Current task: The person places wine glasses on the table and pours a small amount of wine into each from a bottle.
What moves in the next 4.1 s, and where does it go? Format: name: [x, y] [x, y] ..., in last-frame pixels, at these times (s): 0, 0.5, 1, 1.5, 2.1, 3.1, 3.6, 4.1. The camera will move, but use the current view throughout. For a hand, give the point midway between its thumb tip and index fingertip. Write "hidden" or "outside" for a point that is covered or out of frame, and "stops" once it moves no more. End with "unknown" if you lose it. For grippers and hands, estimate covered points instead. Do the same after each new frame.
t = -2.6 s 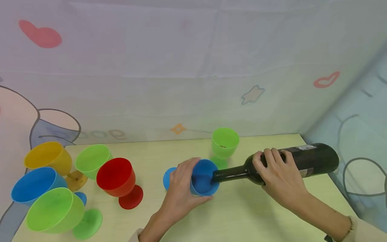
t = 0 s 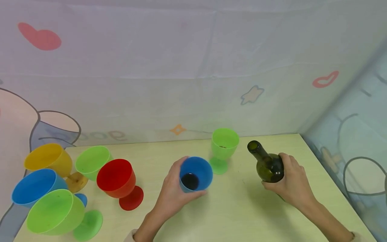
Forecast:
blue plastic goblet: [193, 177] [191, 177] [189, 174] [188, 166] [191, 157] [197, 150] stops
dark green wine bottle: [270, 168] [276, 171] [282, 171] [288, 171] stops
left hand: [195, 170] [191, 169] [189, 164] [187, 154] [191, 143] [196, 137] stops
right hand: [264, 167] [268, 165] [274, 163] [280, 163] stops

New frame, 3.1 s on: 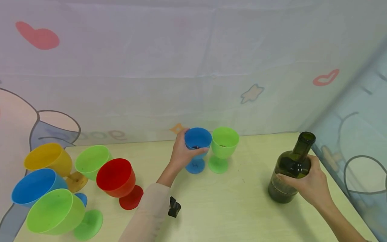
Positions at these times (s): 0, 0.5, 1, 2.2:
left hand: [196, 136] [195, 136] [195, 136] [186, 143]

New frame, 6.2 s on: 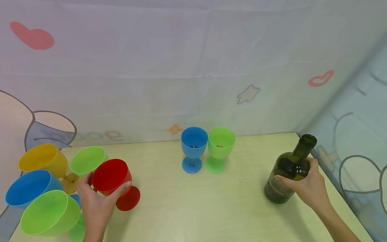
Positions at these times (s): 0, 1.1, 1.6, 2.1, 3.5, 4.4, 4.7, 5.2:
red plastic goblet: [115, 185] [126, 185] [138, 182] [154, 182] [196, 182] stops
dark green wine bottle: [289, 171] [290, 171] [288, 171] [284, 172] [266, 175] [251, 180] [251, 182] [253, 183]
left hand: [114, 172] [126, 171] [140, 170] [156, 171] [197, 174] [201, 175] stops
right hand: [283, 164] [283, 164] [282, 164] [277, 165] [259, 172] [246, 177] [243, 179] [240, 180]

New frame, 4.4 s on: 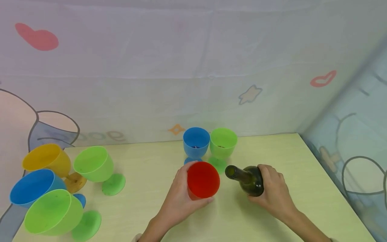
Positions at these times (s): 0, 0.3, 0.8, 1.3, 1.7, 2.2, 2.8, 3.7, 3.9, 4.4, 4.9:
dark green wine bottle: [253, 181] [253, 183] [255, 184] [262, 178] [266, 176] [268, 173] [270, 169] [273, 166] [273, 165] stops
right hand: [248, 178] [244, 180] [242, 180] [245, 177] [247, 175] [249, 173] [251, 169] [252, 166] stops

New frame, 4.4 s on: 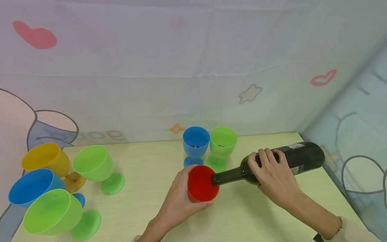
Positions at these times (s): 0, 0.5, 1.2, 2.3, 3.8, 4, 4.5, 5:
dark green wine bottle: [273, 163] [274, 162] [276, 162] [276, 161] [276, 165] [274, 169] [270, 176] [266, 179]
right hand: [252, 165] [252, 164] [253, 162] [253, 163] [254, 166] [254, 169] [252, 174] [251, 176]

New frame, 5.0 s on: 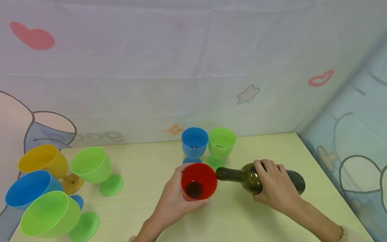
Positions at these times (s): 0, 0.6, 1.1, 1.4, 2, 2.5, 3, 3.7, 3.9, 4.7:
red plastic goblet: [197, 184] [184, 182] [176, 181] [173, 179] [166, 167] [165, 160] [165, 155] [168, 151] stops
dark green wine bottle: [264, 179] [268, 169] [276, 168] [278, 167] [284, 167] [286, 167] [289, 167] stops
left hand: [199, 177] [187, 174] [179, 173] [174, 169] [167, 156] [165, 149] [165, 142] [167, 138] stops
right hand: [250, 176] [260, 166] [267, 161] [270, 160] [277, 159] [280, 159] [283, 160] stops

